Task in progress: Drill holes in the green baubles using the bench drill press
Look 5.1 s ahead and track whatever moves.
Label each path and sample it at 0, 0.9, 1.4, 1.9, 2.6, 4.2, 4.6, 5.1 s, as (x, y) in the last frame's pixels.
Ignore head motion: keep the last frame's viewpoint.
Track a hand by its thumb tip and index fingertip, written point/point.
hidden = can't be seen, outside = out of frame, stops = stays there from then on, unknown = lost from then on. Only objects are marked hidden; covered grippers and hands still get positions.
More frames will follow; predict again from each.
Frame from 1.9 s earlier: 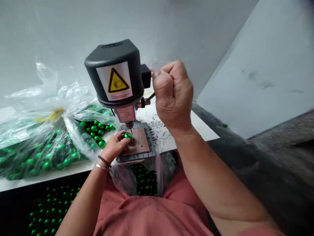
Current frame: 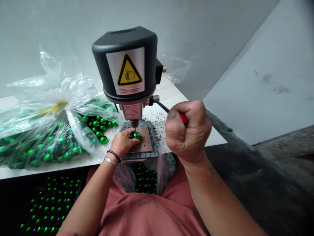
drill press feed lever with red knob: (170, 112) (170, 106) (166, 92) (168, 91) (163, 79) (166, 116) (167, 109) (165, 78)
shiny green bauble: (137, 136) (137, 136) (142, 193) hidden hidden hidden hidden hidden
shiny green bauble: hidden hidden (123, 149) (127, 142) (132, 134) (137, 136) (137, 136) (140, 202)
left hand: (139, 140)/(137, 131) (138, 140)/(137, 132) (128, 137)/(131, 141) unknown
right hand: (173, 112)/(171, 118) (174, 103)/(171, 107) (179, 62)/(177, 80) (179, 62)/(176, 80) (165, 32)/(170, 57) (168, 120)/(168, 121) (175, 107)/(171, 108) (168, 50)/(166, 68)

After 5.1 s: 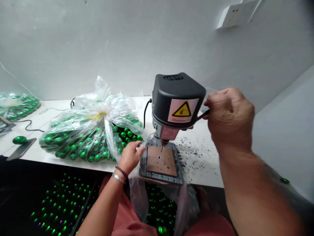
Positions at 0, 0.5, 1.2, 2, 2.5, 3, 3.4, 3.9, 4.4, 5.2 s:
drill press feed lever with red knob: (207, 113) (205, 113) (208, 116) (214, 127) (206, 144) (210, 142) (212, 123) (213, 125) (214, 126) (215, 128)
shiny green bauble: hidden hidden (156, 152) (161, 154) (162, 155) (162, 155) (163, 183) hidden hidden hidden
shiny green bauble: hidden hidden hidden hidden hidden hidden (151, 174) (155, 158) (157, 154) (161, 155)
left hand: (143, 148)/(141, 143) (137, 139)/(134, 132) (158, 156)/(155, 149) (163, 160)/(162, 151) (162, 160)/(163, 152) (163, 160)/(163, 153) (164, 183)/(162, 175) (155, 161)/(155, 152) (158, 158)/(156, 150) (163, 159)/(163, 152)
right hand: (214, 95)/(209, 105) (211, 95)/(206, 104) (221, 91)/(217, 106) (221, 115)/(221, 124) (204, 150)/(207, 149) (212, 144)/(210, 143) (225, 105)/(220, 117) (224, 109)/(220, 120) (226, 109)/(221, 120) (224, 115)/(219, 122)

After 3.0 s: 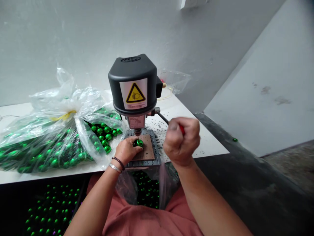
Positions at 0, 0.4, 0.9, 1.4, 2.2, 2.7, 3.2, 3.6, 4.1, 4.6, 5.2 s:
drill press feed lever with red knob: (168, 123) (166, 104) (167, 106) (168, 107) (168, 109) (167, 122) (163, 130) (164, 100) stops
shiny green bauble: (140, 144) (141, 169) hidden hidden hidden hidden hidden hidden hidden hidden hidden
shiny green bauble: hidden (129, 164) (131, 148) (135, 144) (139, 143) (139, 143) (139, 144) (137, 147) hidden hidden hidden
shiny green bauble: hidden hidden hidden hidden hidden hidden hidden hidden hidden (116, 136) (130, 144)
shiny green bauble: hidden hidden hidden hidden hidden hidden hidden hidden hidden (113, 150) (124, 155)
left hand: (141, 147)/(141, 141) (141, 169)/(140, 162) (131, 151)/(132, 142) (136, 147)/(135, 140) (141, 147)/(141, 140) (141, 148)/(141, 142) (140, 148)/(141, 142) (139, 153)/(140, 147) (110, 139)/(107, 133) (114, 138)/(116, 134) (130, 145)/(132, 140)
right hand: (170, 124)/(169, 123) (173, 83)/(172, 97) (173, 87)/(172, 100) (173, 88)/(173, 99) (172, 94)/(172, 102) (169, 128)/(169, 129) (165, 138)/(166, 136) (169, 80)/(168, 92) stops

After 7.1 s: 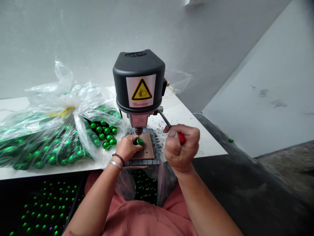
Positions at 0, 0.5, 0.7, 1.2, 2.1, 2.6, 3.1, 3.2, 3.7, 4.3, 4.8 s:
drill press feed lever with red knob: (169, 125) (172, 107) (173, 107) (172, 108) (174, 108) (174, 110) (173, 118) (173, 122) (169, 128) (171, 102) (172, 103)
shiny green bauble: (139, 142) (137, 143) (140, 159) hidden hidden hidden hidden hidden hidden hidden hidden
shiny green bauble: hidden hidden hidden (125, 146) (138, 141) (140, 142) (140, 142) (140, 142) (140, 143) (140, 181) hidden
left hand: (141, 147)/(141, 139) (140, 148)/(140, 144) (143, 165)/(141, 155) (124, 142)/(125, 141) (140, 145)/(138, 136) (142, 145)/(141, 136) (142, 146)/(142, 137) (142, 146)/(141, 137) (142, 146)/(141, 138) (134, 155)/(134, 146) (114, 145)/(113, 137)
right hand: (170, 133)/(171, 131) (179, 98)/(178, 106) (178, 91)/(177, 100) (179, 93)/(177, 100) (180, 95)/(178, 102) (180, 97)/(177, 104) (173, 116)/(177, 121) (173, 124)/(176, 127) (171, 136)/(170, 134) (179, 81)/(174, 95) (178, 84)/(176, 95)

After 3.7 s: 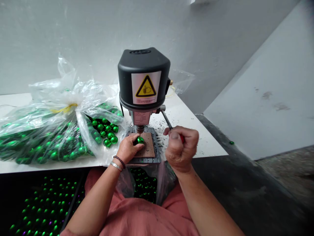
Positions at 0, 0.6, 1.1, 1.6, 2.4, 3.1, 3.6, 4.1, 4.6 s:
drill press feed lever with red knob: (170, 127) (174, 100) (175, 101) (175, 103) (178, 104) (174, 121) (168, 128) (176, 105) (175, 106)
shiny green bauble: (140, 141) (140, 178) hidden hidden hidden hidden hidden hidden hidden
shiny green bauble: hidden hidden hidden (122, 138) (139, 140) (140, 140) (140, 141) (139, 157) hidden
shiny green bauble: hidden hidden hidden (116, 147) hidden hidden hidden hidden (128, 143)
left hand: (143, 145)/(142, 136) (135, 153)/(135, 144) (115, 143)/(114, 135) (121, 137)/(121, 135) (141, 143)/(140, 137) (142, 144)/(142, 139) (142, 145)/(141, 138) (143, 162)/(142, 155) (126, 140)/(130, 137)
right hand: (172, 134)/(172, 133) (183, 79)/(177, 93) (181, 81)/(179, 94) (182, 86)/(178, 93) (183, 84)/(181, 96) (175, 127)/(176, 128) (170, 136)/(171, 134) (186, 86)/(181, 98) (185, 88)/(180, 99)

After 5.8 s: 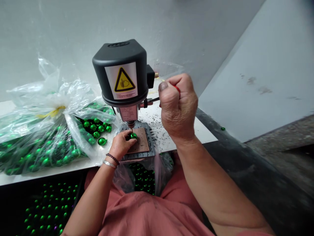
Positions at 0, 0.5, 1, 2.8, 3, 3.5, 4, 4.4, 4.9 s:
drill press feed lever with red knob: (160, 98) (160, 112) (158, 117) hidden (154, 86) stops
shiny green bauble: hidden hidden hidden (108, 131) (114, 133) (121, 135) (124, 137) (129, 136) (134, 136)
shiny green bauble: (102, 142) (102, 142) (102, 142) (106, 141) (108, 142) (113, 145) (119, 150) hidden hidden
left hand: (135, 139)/(134, 132) (136, 140)/(136, 132) (136, 140)/(134, 132) (108, 131)/(109, 126) (111, 132)/(114, 130) (116, 134)/(121, 131) (127, 138)/(125, 136) (131, 140)/(129, 133) (135, 141)/(133, 131)
right hand: (163, 83)/(163, 92) (160, 111)/(163, 114) (159, 126)/(159, 123) unknown

